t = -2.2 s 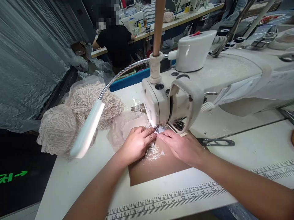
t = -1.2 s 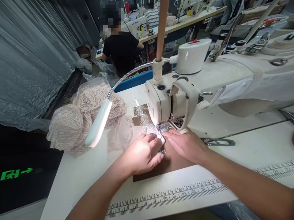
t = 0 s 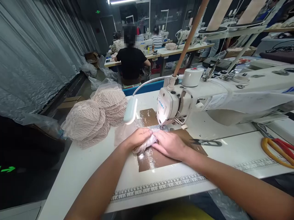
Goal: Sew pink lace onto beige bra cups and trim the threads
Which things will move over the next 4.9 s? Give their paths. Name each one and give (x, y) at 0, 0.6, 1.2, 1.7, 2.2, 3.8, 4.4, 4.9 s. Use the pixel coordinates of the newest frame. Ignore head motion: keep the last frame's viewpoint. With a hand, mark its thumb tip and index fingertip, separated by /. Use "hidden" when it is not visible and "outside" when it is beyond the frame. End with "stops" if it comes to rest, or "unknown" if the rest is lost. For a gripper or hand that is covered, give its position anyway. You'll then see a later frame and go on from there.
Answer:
beige bra cup with pink lace: (147, 140) (159, 146) (161, 142) (160, 139) (152, 130) (158, 157) (161, 166) (166, 166)
black thread snips: (207, 142) (207, 142) (207, 142) (207, 142) (207, 142) hidden (168, 143) (180, 145)
left hand: (155, 131)/(150, 138) (157, 145)/(158, 144) (164, 144)/(165, 134) (162, 142)/(165, 133) (156, 136)/(160, 131) (153, 147)/(151, 132) (159, 148)/(155, 148) (146, 146)/(144, 148)
right hand: (155, 143)/(155, 137) (181, 162)/(173, 161) (176, 152)/(172, 151) (174, 148)/(170, 148) (171, 143)/(168, 144) unknown

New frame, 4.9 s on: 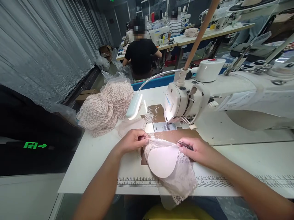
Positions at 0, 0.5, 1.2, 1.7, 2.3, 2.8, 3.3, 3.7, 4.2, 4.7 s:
beige bra cup with pink lace: (168, 164) (171, 164) (178, 158) (204, 176) (199, 173) stops
beige bra cup with pink lace: (130, 126) (130, 126) (136, 132) (151, 153) (157, 162) (156, 161) (157, 163) (159, 165) (160, 168) (160, 168)
black thread snips: (185, 145) (193, 149) (193, 150) (193, 151) (169, 137) (172, 133) (170, 139) (168, 137) (170, 140) (169, 140)
left hand: (149, 141)/(147, 143) (152, 139)/(153, 133) (140, 129)/(138, 119) (149, 135)/(147, 137) (160, 142)/(157, 141) (162, 141)/(162, 143) (163, 144)/(159, 147) (162, 145)/(162, 145) (162, 146)/(157, 148) (164, 148)/(153, 148)
right hand: (180, 146)/(182, 152) (185, 150)/(183, 152) (180, 161)/(171, 162) (182, 150)/(181, 152) (161, 138)/(165, 144) (169, 134)/(165, 136) (163, 141)/(161, 141) (165, 139)/(165, 141) (164, 143)/(162, 143) (163, 141)/(163, 144)

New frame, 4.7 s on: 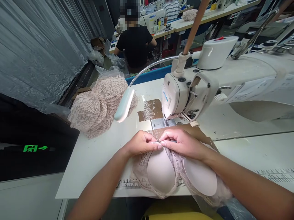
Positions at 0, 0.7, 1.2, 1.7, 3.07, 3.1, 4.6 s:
beige bra cup with pink lace: (159, 169) (155, 163) (156, 165) (160, 168) (158, 161) (158, 161) (163, 153)
black thread snips: (167, 141) (168, 136) (169, 140) (169, 141) (169, 137) (169, 137) (173, 138)
left hand: (163, 148)/(151, 148) (162, 143)/(161, 143) (164, 147)/(157, 149) (161, 145)/(157, 147) (147, 136)/(145, 138) (148, 136)/(146, 138) (158, 141)/(162, 144)
right hand: (162, 141)/(161, 143) (165, 138)/(162, 137) (162, 141)/(162, 143) (161, 143)/(161, 141) (163, 141)/(165, 145) (163, 141)/(165, 145) (165, 139)/(170, 145)

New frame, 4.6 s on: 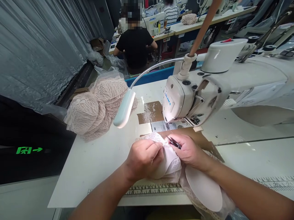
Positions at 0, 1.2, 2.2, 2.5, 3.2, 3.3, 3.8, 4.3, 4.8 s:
beige bra cup with pink lace: (164, 159) (162, 157) (154, 163) (154, 162) (161, 150) (162, 151) (161, 146) (158, 143) (158, 140)
black thread snips: (175, 143) (175, 138) (187, 136) (208, 128) stops
left hand: (160, 147)/(163, 149) (156, 145)/(158, 148) (154, 144)/(155, 135) (150, 141)/(153, 135) (162, 126)/(164, 125) (165, 133)/(166, 129) (169, 134)/(169, 131) (144, 132)/(140, 135) (161, 132)/(159, 132)
right hand: (166, 144)/(172, 150) (169, 141)/(165, 144) (188, 136)/(182, 132) (177, 151)/(173, 153) (179, 142)/(176, 143) (180, 141)/(175, 142) (179, 136)/(175, 134) (176, 147)/(177, 148) (178, 147)/(179, 150)

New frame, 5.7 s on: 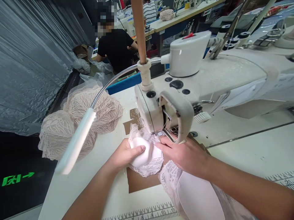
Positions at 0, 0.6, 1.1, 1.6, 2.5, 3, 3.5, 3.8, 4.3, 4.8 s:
beige bra cup with pink lace: (144, 152) (143, 149) (142, 148) (142, 147) (140, 144) (138, 143) (130, 160) (143, 191) (155, 216) (152, 194)
left hand: (147, 147)/(147, 145) (146, 145)/(146, 144) (145, 143)/(145, 142) (143, 141)/(144, 142) (139, 137)/(141, 134) (136, 137)/(137, 133) (124, 154)/(126, 143) (138, 204)/(140, 173) (149, 199)/(152, 158) (146, 171)/(143, 165)
right hand: (173, 145)/(163, 147) (174, 148)/(163, 146) (175, 144)/(164, 142) (175, 147)/(161, 142) (172, 147)/(160, 143) (169, 144)/(158, 141) (164, 151)/(157, 143) (157, 175)/(155, 171) (160, 189)/(148, 183) (157, 168)/(153, 163)

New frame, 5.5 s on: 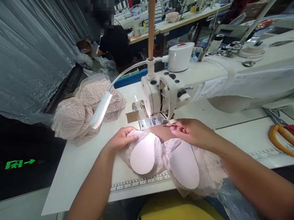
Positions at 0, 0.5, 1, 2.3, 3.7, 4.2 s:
beige bra cup with pink lace: (187, 165) (185, 167) (174, 166) hidden hidden hidden
beige bra cup with pink lace: (142, 153) (138, 147) (120, 167) hidden hidden hidden
stack of lace bra cups: (72, 120) (72, 120) (72, 120) (64, 129) (107, 170) (111, 172)
stack of lace bra cups: (98, 96) (98, 96) (98, 96) (98, 96) (94, 132) (97, 133)
left hand: (139, 136)/(140, 136) (133, 132)/(132, 133) (108, 165)/(109, 164) (51, 124)/(46, 113) (76, 180)/(86, 177) (114, 217)/(118, 207)
right hand: (173, 130)/(169, 131) (185, 148)/(188, 151) (173, 145)/(167, 135) (87, 104)/(86, 97) (93, 147)/(87, 127) (86, 176)/(84, 152)

